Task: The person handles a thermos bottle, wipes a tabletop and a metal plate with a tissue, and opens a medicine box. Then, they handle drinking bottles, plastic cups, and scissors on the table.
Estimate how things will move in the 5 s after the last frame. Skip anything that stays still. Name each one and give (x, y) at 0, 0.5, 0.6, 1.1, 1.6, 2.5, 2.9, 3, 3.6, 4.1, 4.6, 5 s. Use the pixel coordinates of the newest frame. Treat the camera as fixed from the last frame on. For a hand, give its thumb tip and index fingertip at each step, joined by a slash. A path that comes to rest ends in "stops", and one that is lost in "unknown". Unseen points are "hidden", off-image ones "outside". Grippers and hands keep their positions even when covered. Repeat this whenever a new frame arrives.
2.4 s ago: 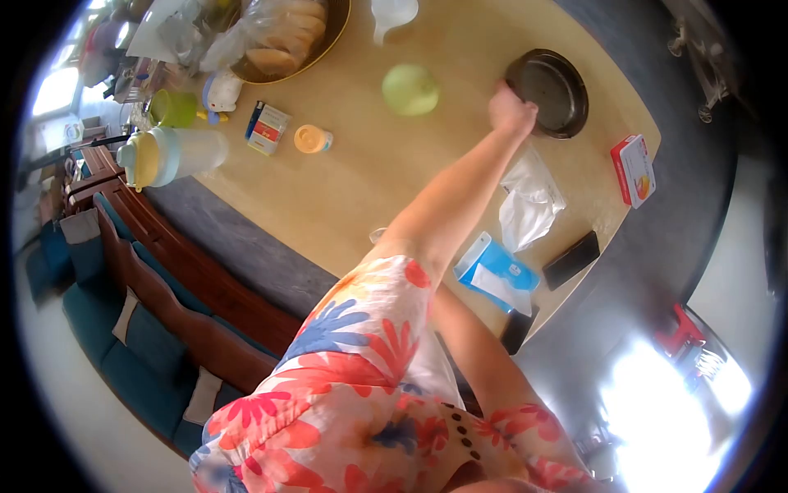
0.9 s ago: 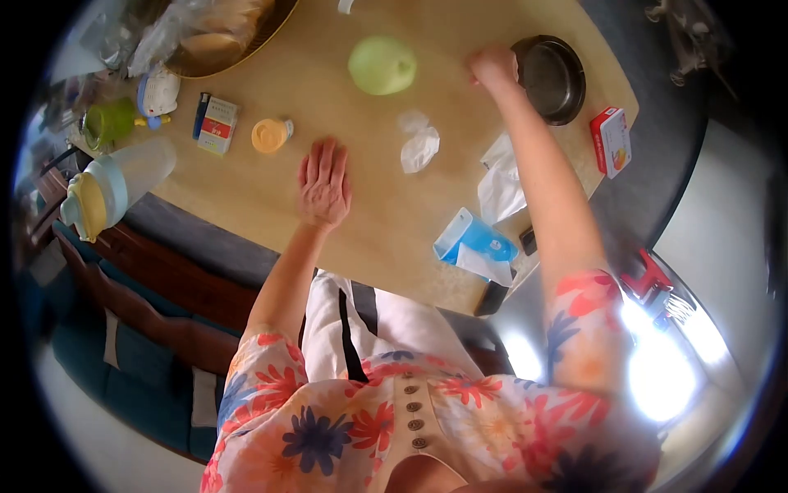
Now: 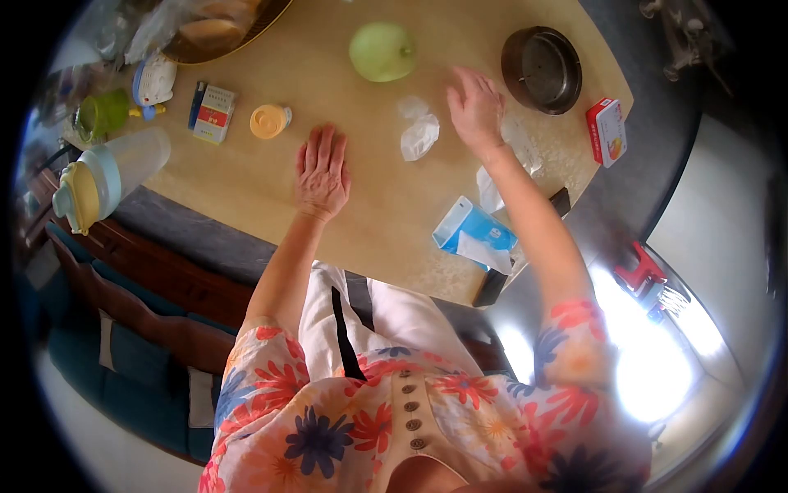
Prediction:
round dark metal plate: (542, 70) (542, 70) (542, 70) (542, 70) (551, 73) (286, 276) (291, 274) (289, 275) (285, 290) (515, 62) (500, 51) (500, 51)
small crumpled white tissue: (419, 133) (468, 51) (461, 48) (427, 116) (422, 98) (315, 238) (385, 192) (364, 212) (374, 201) (379, 206) (383, 210) (396, 202)
left hand: (343, 165)/(341, 133) (343, 166)/(343, 135) (343, 166)/(343, 135) (384, 149)/(390, 122) (519, 70)/(505, 63) (270, 295)/(256, 281) (275, 289)/(259, 273) (274, 290)/(257, 275) (258, 302)/(238, 277) (478, 72)/(460, 57) (411, 143)/(411, 116) (147, 219)/(147, 205)
right hand: (446, 94)/(451, 74) (483, 34)/(483, 32) (470, 30)/(475, 24) (428, 110)/(425, 93) (413, 111)/(422, 97) (322, 238)/(320, 228) (385, 185)/(382, 182) (361, 209)/(360, 205) (378, 192)/(380, 188) (372, 198)/(379, 177) (381, 189)/(380, 177) (400, 192)/(398, 184)

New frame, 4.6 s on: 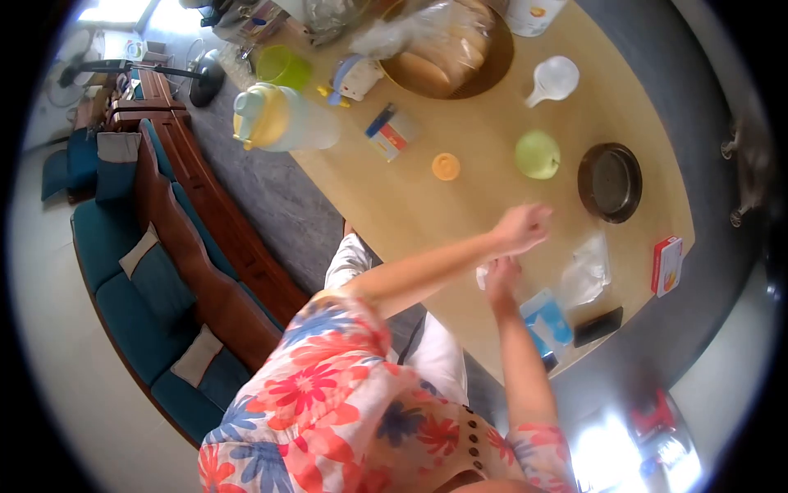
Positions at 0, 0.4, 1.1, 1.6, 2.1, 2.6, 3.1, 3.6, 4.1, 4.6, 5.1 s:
small crumpled white tissue: (484, 276) (486, 271) (477, 255) (477, 255) (477, 255) (477, 255) (477, 255) (477, 255) (477, 255) (477, 255) hidden
clear bottle with blue and yellow lid: (283, 121) (283, 121) (292, 121) (328, 182) (391, 225) stops
clear plastic bottle cap: hidden hidden hidden hidden hidden hidden (292, 75) (365, 116) (505, 205) (497, 199) (502, 203)
white and blue cup with yellow-tipped handles: (356, 79) (356, 79) (356, 79) (356, 79) (356, 79) (356, 79) (356, 79) (356, 79) (359, 78) (340, 94) (331, 118)
left hand: (539, 228)/(543, 209) (285, 180)/(290, 169) (269, 113)/(277, 123) (309, 187)/(316, 187) (349, 213)/(359, 210) (339, 74)/(350, 63) (282, 84)/(290, 82) (345, 121)/(358, 120) (339, 103)/(337, 91) (318, 129)/(325, 121) (309, 150)/(319, 141)
right hand: (490, 259)/(494, 248) (502, 267)/(502, 261) (290, 90)/(305, 99) (333, 141)/(341, 147) (416, 202)/(412, 205) (412, 247)/(420, 240) (443, 239)/(444, 236) (350, 134)/(379, 93) (487, 205)/(518, 196) (484, 215)/(507, 189) (499, 166)/(510, 156)

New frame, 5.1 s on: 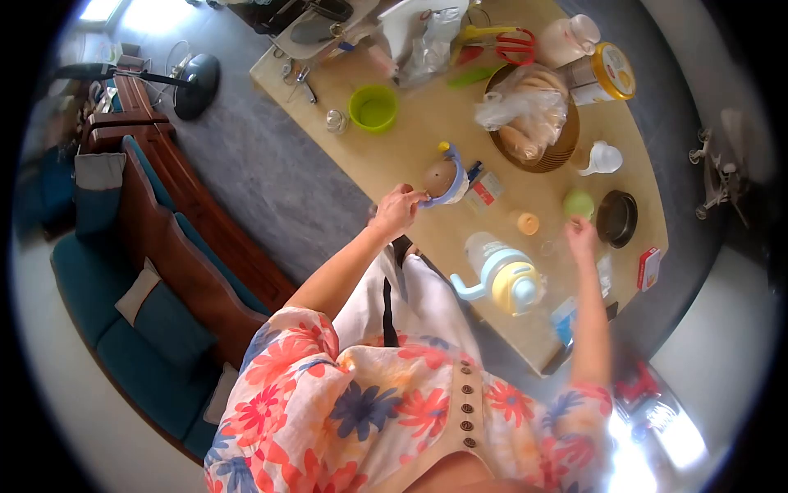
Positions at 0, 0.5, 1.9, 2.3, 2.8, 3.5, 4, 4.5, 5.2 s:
white and blue cup with yellow-tipped handles: (446, 180) (432, 164) stops
green plastic cup: (373, 108) (373, 108) (373, 108) (373, 108) (373, 108) (388, 115) (390, 115) stops
red-handled scissors: (512, 47) (512, 47) (512, 47) (512, 47) (512, 47) (505, 49) (513, 59) (519, 58) (525, 63)
left hand: (413, 205)/(425, 197) (365, 185)/(374, 164) (311, 90)/(302, 95) (296, 91)/(293, 94) (337, 98)/(338, 97) (369, 114)/(377, 99) (373, 115)/(378, 102) (373, 116)/(377, 102) (374, 119)/(376, 108)
right hand: (566, 225)/(570, 216) (408, 126)/(415, 126) (329, 99)/(327, 104) unknown

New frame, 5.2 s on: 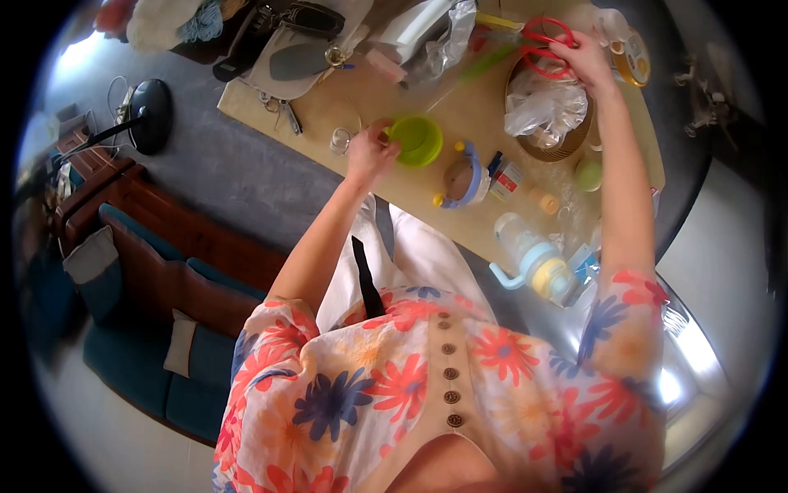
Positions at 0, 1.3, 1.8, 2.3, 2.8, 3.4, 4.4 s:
green plastic cup: (416, 141) (419, 145) (422, 143) (418, 141) (406, 142) (399, 145) (396, 145)
red-handled scissors: (542, 48) (455, 153) (443, 147) (427, 142) stops
green plastic knife: (488, 60) (488, 60) (488, 60) (488, 60) (476, 77) (467, 109) (412, 170)
left hand: (395, 142)/(391, 124) (395, 148)/(398, 133) (401, 150)/(402, 136) (401, 150)/(402, 135) (391, 154)/(388, 141) (382, 157)/(379, 143) (389, 158)/(376, 129)
right hand: (552, 45)/(556, 44) (464, 155)/(473, 150) (447, 150)/(453, 139) (511, 73)/(506, 70) (490, 59)/(489, 51) (487, 93)/(481, 88) (445, 191)/(438, 178)

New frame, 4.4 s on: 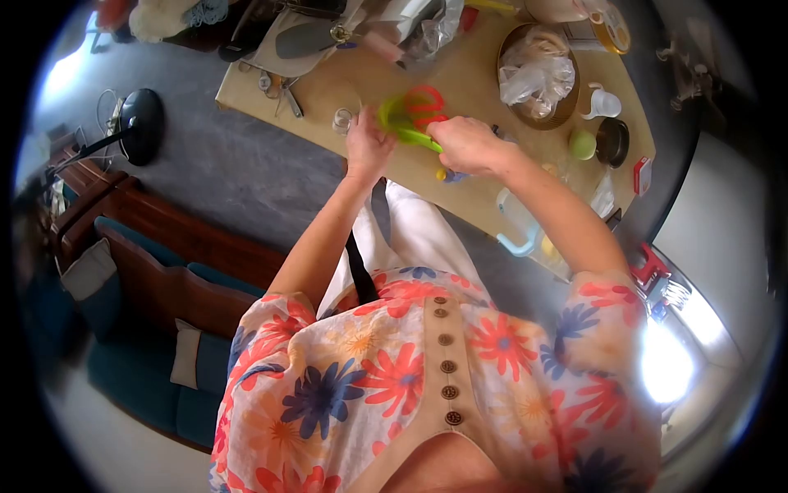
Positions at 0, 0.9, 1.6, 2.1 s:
green plastic cup: (399, 118) (430, 130) (414, 117) (406, 115)
red-handled scissors: (424, 108) (426, 130) (426, 110) (426, 110)
green plastic knife: (419, 137) (471, 142) (451, 103) (451, 103)
left hand: (393, 130)/(379, 104) (438, 136)/(439, 96) (416, 130)/(411, 88) (383, 127)/(380, 100)
right hand: (452, 154)/(444, 144) (495, 161)/(484, 143) (449, 145)/(448, 132) (419, 132)/(418, 129)

